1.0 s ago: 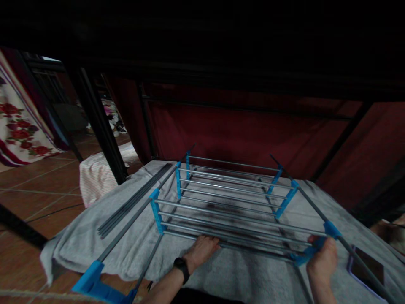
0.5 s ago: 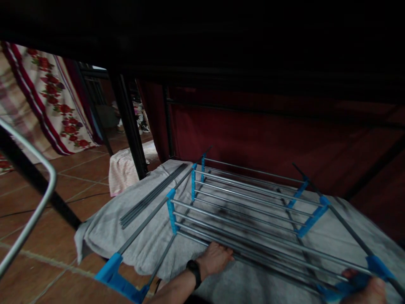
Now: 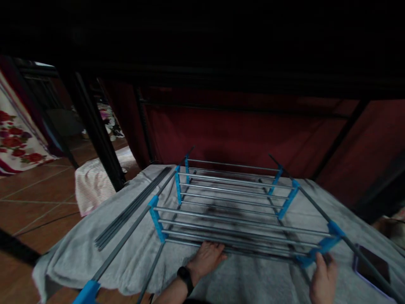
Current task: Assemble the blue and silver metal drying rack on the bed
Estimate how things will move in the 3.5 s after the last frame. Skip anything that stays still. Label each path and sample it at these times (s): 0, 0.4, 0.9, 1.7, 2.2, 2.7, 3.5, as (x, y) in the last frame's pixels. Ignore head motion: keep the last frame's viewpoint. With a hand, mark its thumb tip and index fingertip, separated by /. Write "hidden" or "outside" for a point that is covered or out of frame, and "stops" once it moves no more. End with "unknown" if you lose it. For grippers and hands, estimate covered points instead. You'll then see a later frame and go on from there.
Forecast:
blue and silver metal drying rack: (229, 215) (227, 209) (230, 209) (227, 206) (229, 204) (228, 202) (226, 213)
left hand: (225, 258)/(225, 253) (225, 249)/(226, 249) (225, 248)/(225, 246) (215, 244)/(212, 243) (216, 244)/(213, 240) (216, 243)/(213, 241) (210, 245)/(207, 244)
right hand: (318, 254)/(318, 249) (311, 256)/(302, 251) (314, 255)/(303, 256) (307, 269)/(301, 260) (313, 282)/(305, 261) outside (306, 269)/(302, 253)

